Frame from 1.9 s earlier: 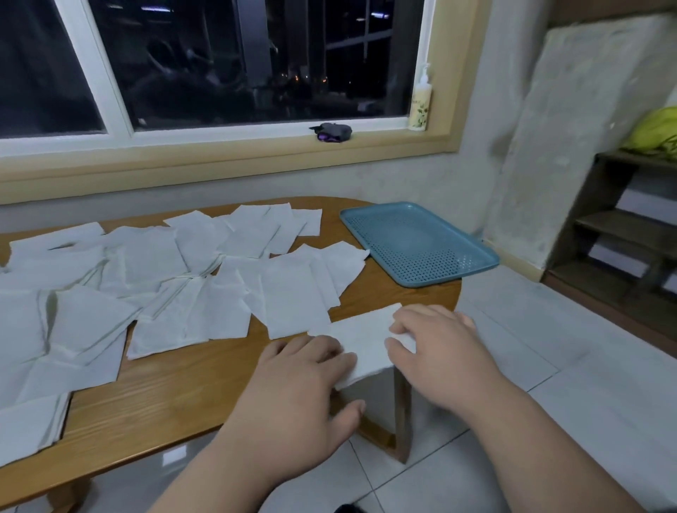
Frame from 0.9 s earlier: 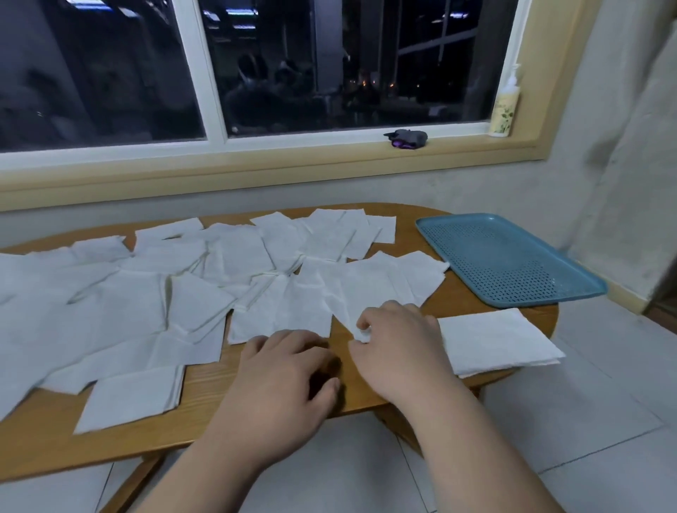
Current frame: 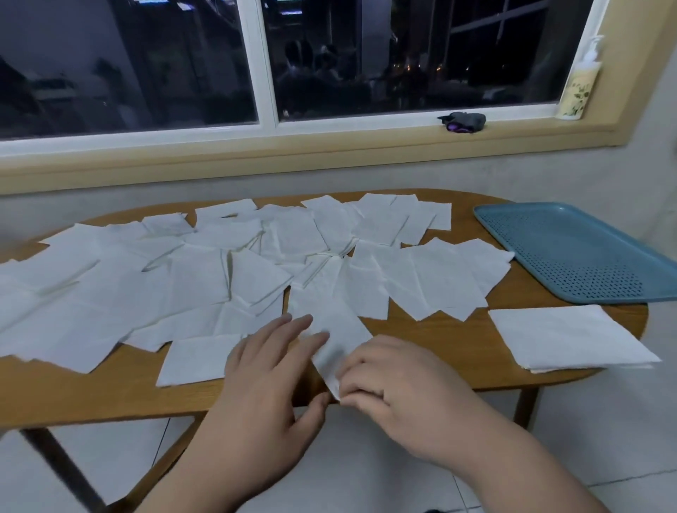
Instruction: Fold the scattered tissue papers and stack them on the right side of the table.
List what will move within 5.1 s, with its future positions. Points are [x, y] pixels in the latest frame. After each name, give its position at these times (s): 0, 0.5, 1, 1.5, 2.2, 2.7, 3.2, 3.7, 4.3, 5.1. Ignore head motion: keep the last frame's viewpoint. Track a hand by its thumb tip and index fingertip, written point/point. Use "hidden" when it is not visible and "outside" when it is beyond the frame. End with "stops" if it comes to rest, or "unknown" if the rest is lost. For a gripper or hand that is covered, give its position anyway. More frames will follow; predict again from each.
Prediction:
white tissue sheet: [332, 333] [321, 360] [335, 361] [341, 361] [341, 361] [341, 361] [341, 361] [341, 361] [341, 361] hidden
white tissue sheet: [407, 281] [407, 281] [407, 281] [402, 278] [367, 269] [328, 352] [340, 351] [325, 353] [322, 347] [326, 363]
left hand: [326, 397]/[327, 333] [321, 423]/[325, 392] [321, 416]/[317, 392] [325, 410]/[326, 383] [307, 388]/[310, 349] [281, 362]/[272, 296] [298, 349]/[290, 298] [280, 335]/[287, 318] [283, 344]/[293, 320] [281, 375]/[297, 360]
right hand: [339, 392]/[341, 402] [321, 414]/[318, 373] [362, 372]/[360, 375] [426, 290]/[433, 287] [385, 286]/[377, 288] [360, 315]/[354, 309] [379, 298]/[376, 306] [359, 320]/[356, 262] [364, 325]/[349, 328] [373, 342]/[363, 330]

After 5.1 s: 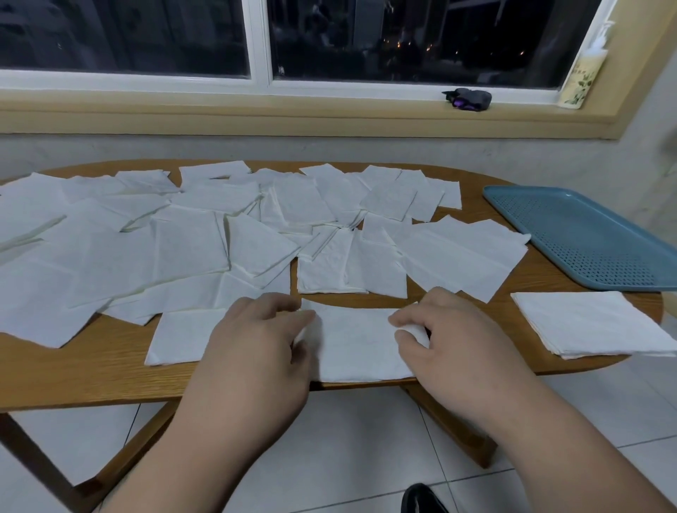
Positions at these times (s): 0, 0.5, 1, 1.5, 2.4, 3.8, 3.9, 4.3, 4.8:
white tissue sheet: [377, 267] [377, 267] [384, 273] [338, 280] [345, 338] [403, 357] stops
white tissue sheet: [460, 258] [460, 258] [460, 258] [460, 258] [460, 258] [473, 251] [471, 254] [396, 282] [406, 317]
left hand: [297, 354]/[315, 339] [326, 358]/[331, 372] [320, 359]/[323, 374] [313, 307]/[273, 231] [293, 340]/[312, 344] [323, 360]/[326, 365] [323, 360]/[326, 366] [345, 352]/[337, 291] [349, 345]/[356, 341]
right hand: [399, 322]/[385, 308] [401, 286]/[387, 273] [396, 285]/[389, 291] [410, 268]/[393, 266] [391, 320]/[373, 321] [488, 278]/[469, 285] [488, 272]/[470, 278] [432, 312]/[418, 316] [453, 363]/[441, 344]

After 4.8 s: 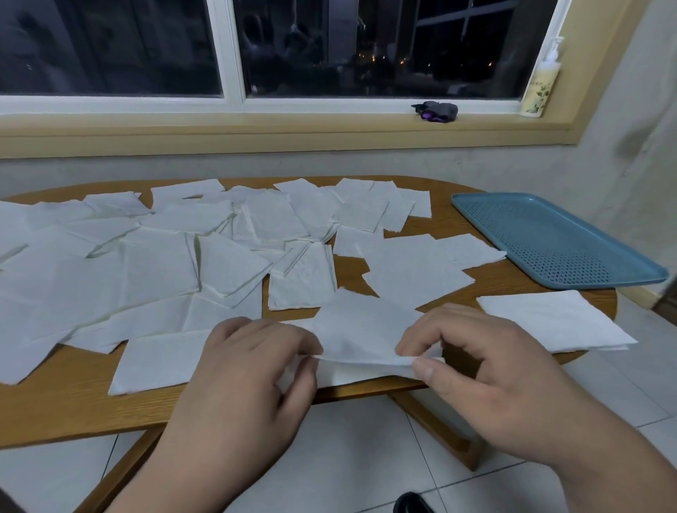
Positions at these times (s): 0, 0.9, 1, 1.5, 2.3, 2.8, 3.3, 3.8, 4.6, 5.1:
white tissue sheet: [365, 330] [388, 331] [388, 331] [375, 326] [325, 345] [312, 343] [313, 346] [315, 352] [329, 351] [329, 351]
white tissue sheet: [416, 273] [416, 273] [416, 273] [416, 273] [416, 273] [416, 273] [416, 273] [416, 273] [411, 277] [405, 288]
left hand: [312, 361]/[320, 356] [346, 342]/[345, 311] [347, 350]/[349, 326] [360, 365]/[356, 318] [279, 324]/[259, 241] [270, 336]/[280, 317] [272, 346]/[279, 307] [274, 357]/[282, 336] [300, 379]/[308, 381] [302, 382]/[310, 378]
right hand: [411, 373]/[400, 355] [432, 318]/[432, 279] [424, 345]/[418, 318] [431, 335]/[426, 342] [367, 299]/[366, 247] [358, 316]/[338, 306] [359, 325]/[340, 305] [360, 324]/[344, 303] [402, 302]/[385, 284] [412, 295]/[402, 301]

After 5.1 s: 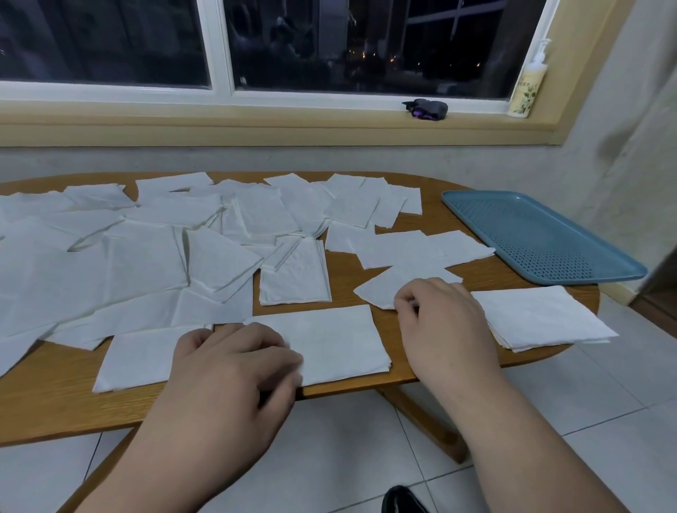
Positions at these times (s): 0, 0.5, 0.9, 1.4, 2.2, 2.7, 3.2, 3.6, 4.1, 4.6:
white tissue sheet: [397, 283] [323, 282] [308, 322] [313, 322] [313, 346] [311, 347] [322, 367] [425, 384] [580, 334] [549, 306]
left hand: [295, 376]/[302, 373] [298, 346]/[257, 250] [275, 341]/[273, 283] [257, 320]/[266, 285] [259, 360]/[263, 355] [302, 415]/[291, 376] [259, 437]/[287, 395] [376, 396]/[390, 386] [535, 301]/[535, 246] [521, 294]/[530, 286]
right hand: [404, 290]/[394, 295] [388, 265]/[382, 266] [366, 282]/[380, 257] [374, 309]/[350, 298] [361, 337]/[347, 319] [350, 359]/[331, 356] [374, 396]/[358, 388] [470, 373]/[464, 377] [629, 325]/[624, 315] [597, 293]/[571, 278]

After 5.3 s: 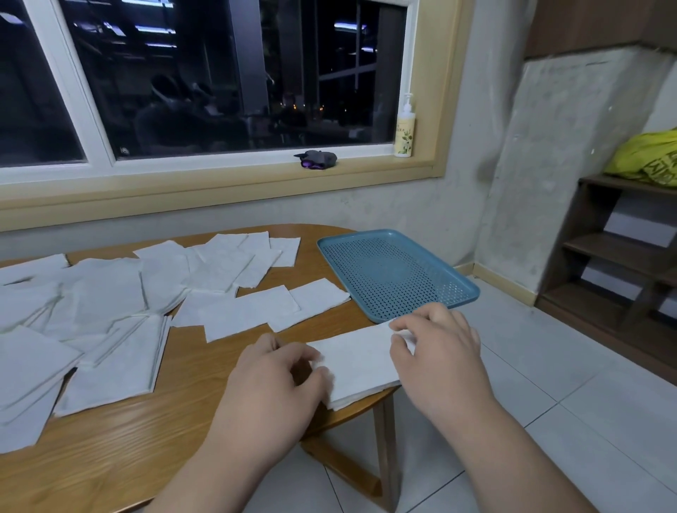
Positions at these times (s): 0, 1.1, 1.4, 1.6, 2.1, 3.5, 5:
white tissue sheet: [248, 313] [218, 337] [195, 375] [184, 377] [189, 388] [81, 465] outside
white tissue sheet: [312, 301] [312, 301] [312, 301] [312, 301] [312, 301] [312, 301] [121, 436]
left hand: [329, 358]/[328, 349] [79, 444]/[110, 425] outside/[71, 491] outside/[47, 502] [21, 506]/[59, 473] [29, 511]/[62, 472] [2, 493]/outside
right hand: [395, 332]/[388, 323] [201, 360]/[199, 360] [145, 424]/[170, 405] [115, 442]/[152, 405] [174, 426]/[169, 443] [152, 420]/[138, 406] [52, 449]/[76, 433]

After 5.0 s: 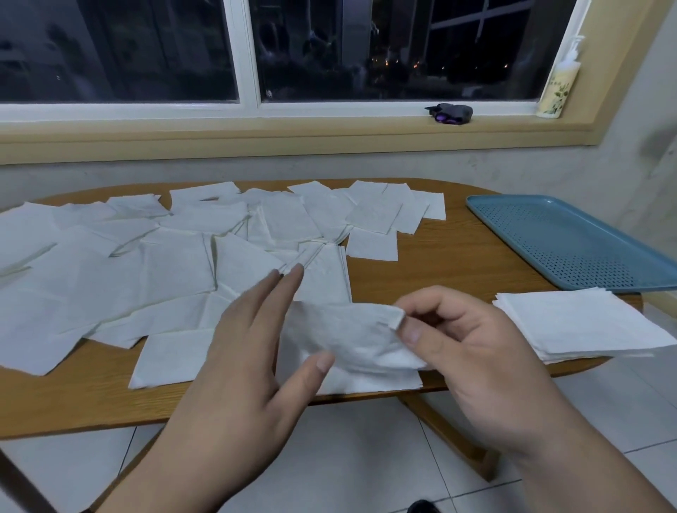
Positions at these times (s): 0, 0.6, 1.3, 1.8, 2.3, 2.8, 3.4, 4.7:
white tissue sheet: [349, 336] [351, 347] [345, 348] [345, 356] [347, 353] [326, 364] stops
left hand: [338, 349]/[308, 259] [304, 346]/[325, 319] [294, 344]/[309, 335] [296, 359]/[294, 353] [329, 392]/[329, 392] [197, 374]/[199, 366] [195, 364]/[194, 372] [73, 331]/[99, 330]
right hand: [388, 323]/[383, 317] [378, 324]/[368, 310] [393, 323]/[376, 327] [389, 335]/[376, 320] [382, 344]/[365, 347] [350, 354]/[338, 361] [338, 367]/[328, 371] [144, 288]/[140, 280]

